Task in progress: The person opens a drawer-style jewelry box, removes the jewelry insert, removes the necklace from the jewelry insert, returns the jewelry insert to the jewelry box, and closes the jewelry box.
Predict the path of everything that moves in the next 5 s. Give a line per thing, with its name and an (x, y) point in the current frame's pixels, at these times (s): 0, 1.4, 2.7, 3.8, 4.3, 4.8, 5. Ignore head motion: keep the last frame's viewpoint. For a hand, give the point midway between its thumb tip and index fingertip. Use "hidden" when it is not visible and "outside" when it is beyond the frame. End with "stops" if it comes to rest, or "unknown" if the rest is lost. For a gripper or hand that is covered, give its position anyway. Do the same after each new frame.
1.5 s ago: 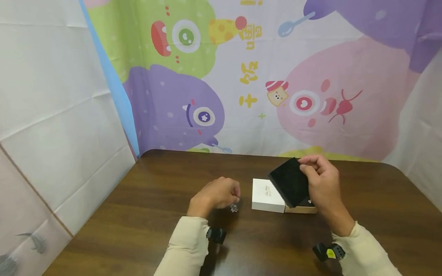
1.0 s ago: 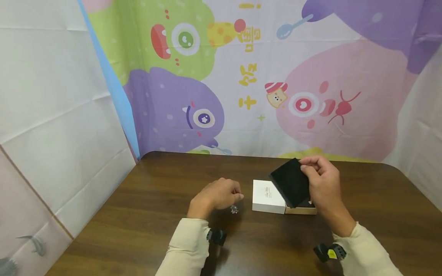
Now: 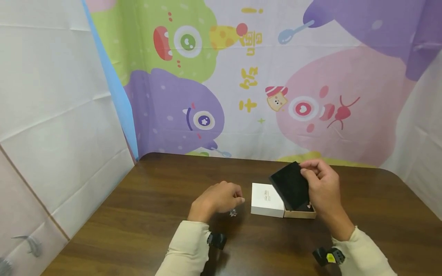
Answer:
black velvet jewelry insert: (291, 186) (292, 183) (292, 181) (294, 180) (297, 180) stops
right hand: (296, 165) (298, 164) (301, 166) (303, 166) (306, 167) stops

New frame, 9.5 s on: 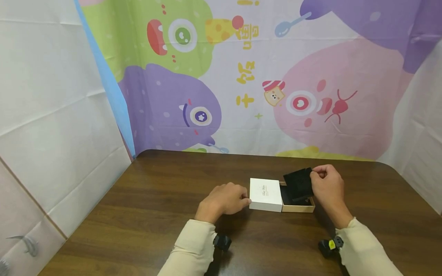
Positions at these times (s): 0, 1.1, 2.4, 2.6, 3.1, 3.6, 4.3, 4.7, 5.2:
black velvet jewelry insert: (299, 185) (297, 188) (295, 190) (296, 190) (295, 191) (295, 192) stops
right hand: (307, 169) (305, 172) (303, 176) (302, 176) (302, 178) (299, 179) (300, 184) stops

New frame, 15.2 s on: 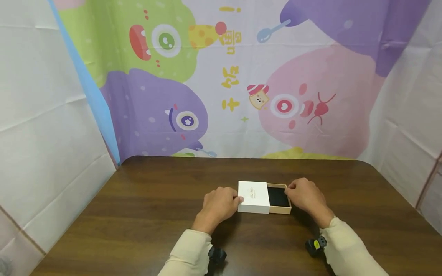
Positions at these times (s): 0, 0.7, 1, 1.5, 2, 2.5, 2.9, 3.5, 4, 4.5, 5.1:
right hand: (281, 189) (278, 188) (278, 188) (277, 189) (276, 189) (275, 190) (274, 188) (272, 188) stops

